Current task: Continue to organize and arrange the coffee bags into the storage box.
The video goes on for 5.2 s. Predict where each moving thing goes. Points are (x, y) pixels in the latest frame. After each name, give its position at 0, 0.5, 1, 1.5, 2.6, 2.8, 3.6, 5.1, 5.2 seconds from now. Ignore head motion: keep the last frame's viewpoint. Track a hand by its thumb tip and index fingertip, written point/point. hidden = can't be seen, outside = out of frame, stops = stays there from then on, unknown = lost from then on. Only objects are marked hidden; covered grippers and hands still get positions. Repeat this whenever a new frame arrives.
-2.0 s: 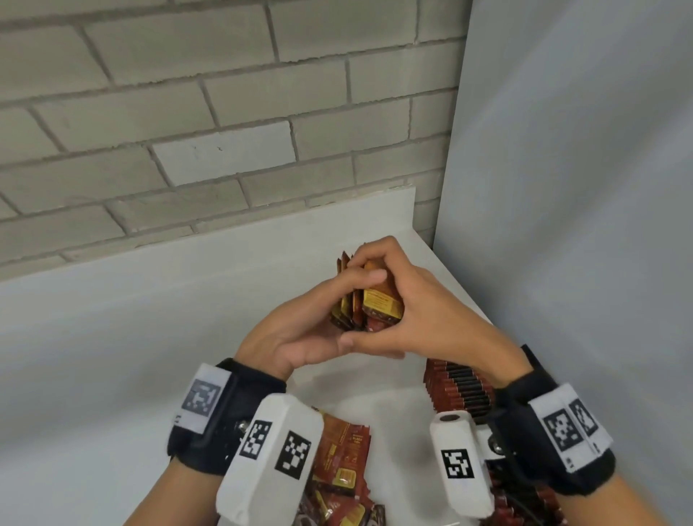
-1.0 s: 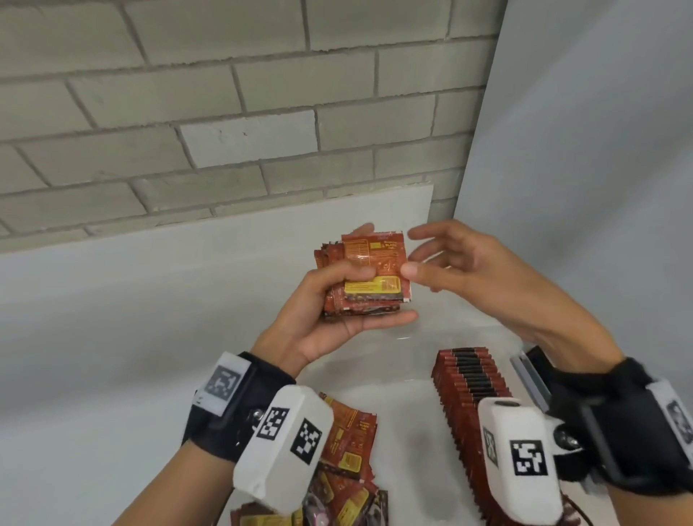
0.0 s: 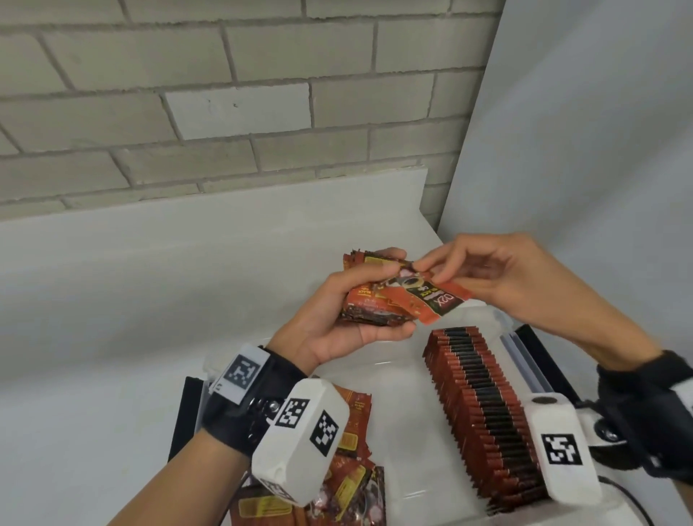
stack of red coffee sachets: (371, 293) (355, 272) (344, 258) (347, 265) (365, 275) (368, 278) (363, 274) (354, 268) (355, 269)
red coffee sachet: (427, 295) (411, 275) (422, 314) (402, 365) (408, 356) (408, 356) (408, 356) hidden hidden
red coffee sachet: hidden hidden hidden hidden hidden (387, 280) (399, 282) (408, 361) (408, 361)
left hand: (408, 277)/(410, 260) (387, 263)/(380, 236) (357, 238)/(349, 224) (358, 245)/(356, 233) (378, 268)/(379, 235) (391, 276)/(386, 237) (387, 272)/(386, 238) (363, 257)/(368, 228) (365, 257)/(370, 229)
right hand: (441, 287)/(436, 287) (431, 301)/(417, 299) (454, 305)/(443, 297) (415, 343)/(405, 344) (426, 318)/(418, 319) (418, 285)/(411, 282) (420, 288)/(412, 270) (413, 346)/(411, 347) (413, 347)/(413, 349)

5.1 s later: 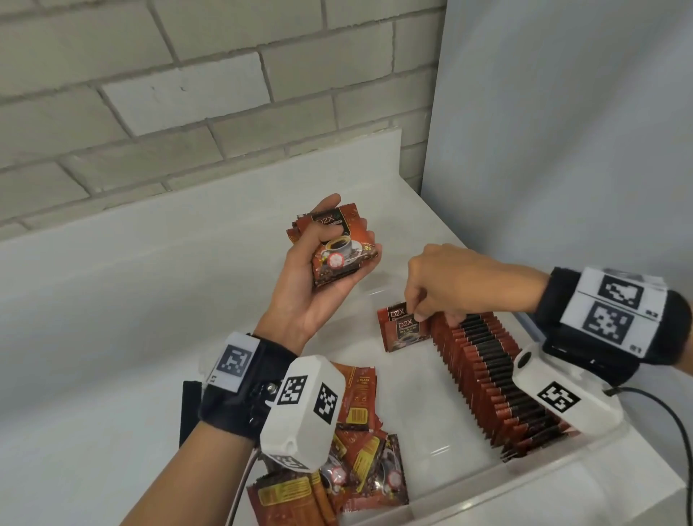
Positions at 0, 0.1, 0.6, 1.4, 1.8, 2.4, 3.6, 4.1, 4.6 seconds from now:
stack of red coffee sachets: (336, 244) (336, 244) (343, 246) (335, 245) (335, 244) (337, 244) (342, 245) (347, 255) (338, 245)
red coffee sachet: hidden hidden hidden (392, 274) (402, 332) (403, 328) (405, 326) (405, 326) hidden
red coffee sachet: hidden hidden hidden hidden hidden hidden hidden (374, 258) (404, 316)
left hand: (343, 230)/(344, 200) (346, 231)/(346, 200) (361, 241)/(353, 199) (360, 222)/(368, 220) (348, 217)/(355, 209) (347, 217)/(359, 214) (357, 237)/(364, 217) (383, 255)/(377, 212) (352, 222)/(356, 207)
right hand: (409, 313)/(407, 314) (409, 314)/(409, 315) (412, 309)/(405, 307) (404, 261)/(403, 253) (415, 327)/(415, 319) (420, 310)/(427, 303) (419, 289)/(421, 287) (385, 238)/(384, 230) (413, 299)/(413, 294)

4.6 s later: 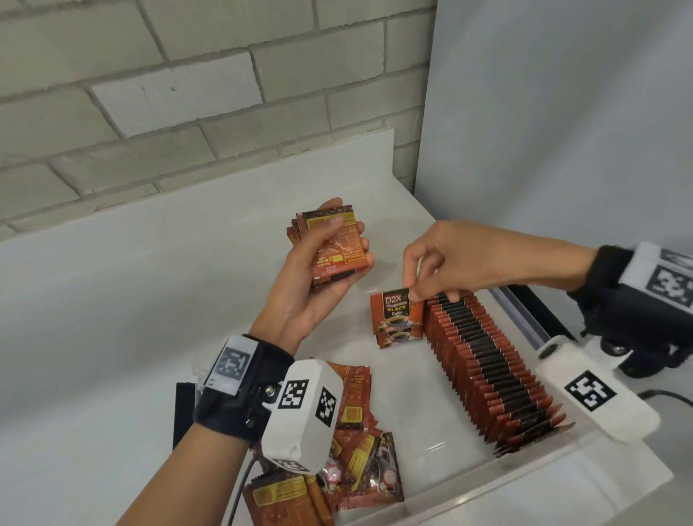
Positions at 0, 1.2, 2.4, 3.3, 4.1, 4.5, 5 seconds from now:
red coffee sachet: (397, 314) (402, 328) (402, 330) (402, 330) hidden hidden hidden
red coffee sachet: hidden hidden (358, 243) (380, 296) (409, 330) (413, 334) (414, 336)
left hand: (345, 221)/(348, 206) (345, 228)/(350, 206) (363, 244)/(358, 208) (325, 206)/(325, 203) (332, 221)/(336, 205) (338, 222)/(335, 203) (352, 231)/(340, 197)
right hand: (406, 297)/(406, 292) (409, 308)/(408, 306) (380, 254)/(381, 247) (399, 289)/(400, 286) (417, 318)/(420, 309) (405, 317)/(410, 302) (377, 250)/(381, 251)

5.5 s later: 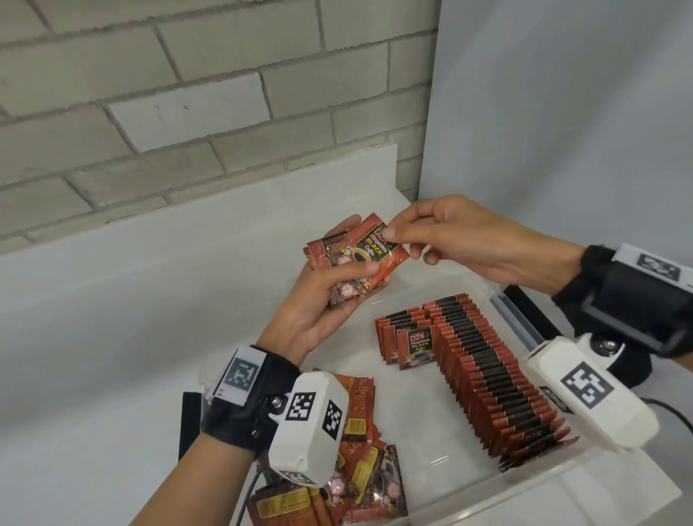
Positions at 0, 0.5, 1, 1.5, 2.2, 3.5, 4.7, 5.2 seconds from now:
stack of red coffee sachets: (343, 266) (330, 255) (387, 331) (384, 335) (378, 358) (390, 358) (367, 318) (400, 377)
red coffee sachet: (369, 253) (405, 320) (414, 345) (408, 345) (402, 344) (407, 343) stops
left hand: (380, 267)/(371, 218) (356, 235)/(364, 226) (422, 349)/(409, 353) (411, 357)/(399, 352) (398, 382)/(402, 374) (413, 382)/(403, 383) (413, 320)/(400, 337) (437, 405)/(434, 359)
right hand: (381, 234)/(385, 237) (419, 310)/(414, 310) (420, 341)/(417, 332) (427, 391)/(426, 388) (414, 384)/(423, 380) (423, 355)/(434, 365) (421, 325)/(415, 327) (423, 325)/(420, 326)

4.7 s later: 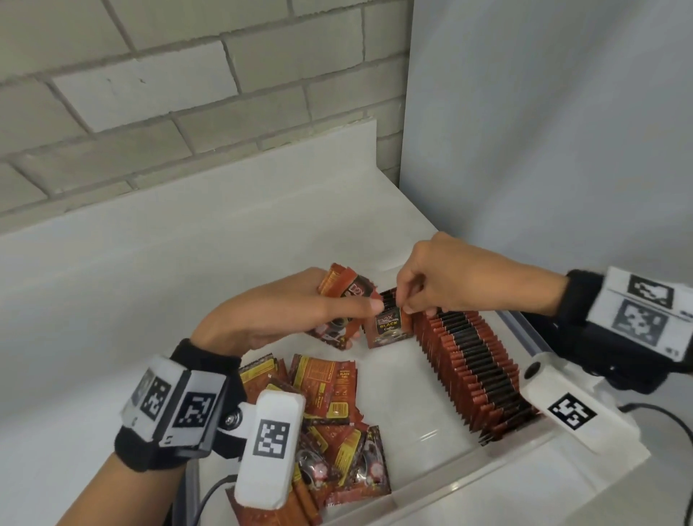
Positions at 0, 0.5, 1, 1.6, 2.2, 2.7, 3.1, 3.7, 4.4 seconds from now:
stack of red coffee sachets: (344, 302) (381, 359) (365, 328) (357, 298) (332, 260) (328, 259) (332, 260) (332, 258) (314, 250)
red coffee sachet: hidden hidden hidden (373, 302) (389, 316) (390, 333) (391, 334) (394, 340) (394, 340)
left hand: (390, 302)/(379, 320) (417, 385)/(416, 340) (387, 344)/(376, 361) (395, 309)/(400, 293) (350, 226)/(368, 242) (344, 240)/(363, 238) (351, 241)/(362, 242) (347, 228)/(371, 231) (357, 242)/(363, 230)
right hand: (401, 306)/(396, 309) (403, 306)/(400, 307) (407, 302)/(401, 302) (395, 302)/(396, 291) (405, 299)/(400, 300) (402, 316)/(400, 320) (405, 316)/(403, 319) (367, 262)/(373, 258) (387, 263)/(373, 238)

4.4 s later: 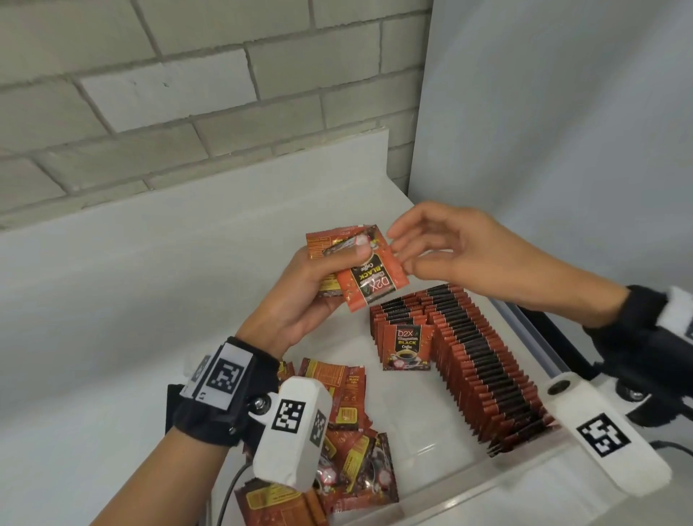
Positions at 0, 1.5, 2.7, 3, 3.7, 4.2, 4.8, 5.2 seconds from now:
red coffee sachet: (367, 270) (404, 344) (408, 347) (408, 347) (408, 347) (408, 347) hidden hidden
red coffee sachet: hidden hidden (344, 257) (362, 231) (376, 250) (406, 314) (401, 346) (400, 338)
left hand: (374, 248)/(379, 237) (351, 226)/(360, 224) (370, 243)/(381, 241) (300, 201)/(379, 227) (372, 253)/(357, 234) (398, 297)/(399, 294) (408, 332)/(401, 314) (368, 329)/(413, 290)
right hand: (403, 270)/(389, 245) (413, 318)/(414, 319) (365, 266)/(364, 261) (391, 226)/(381, 215) (391, 281)/(388, 271) (419, 286)/(414, 282) (403, 384)/(390, 361) (399, 379)/(397, 362)

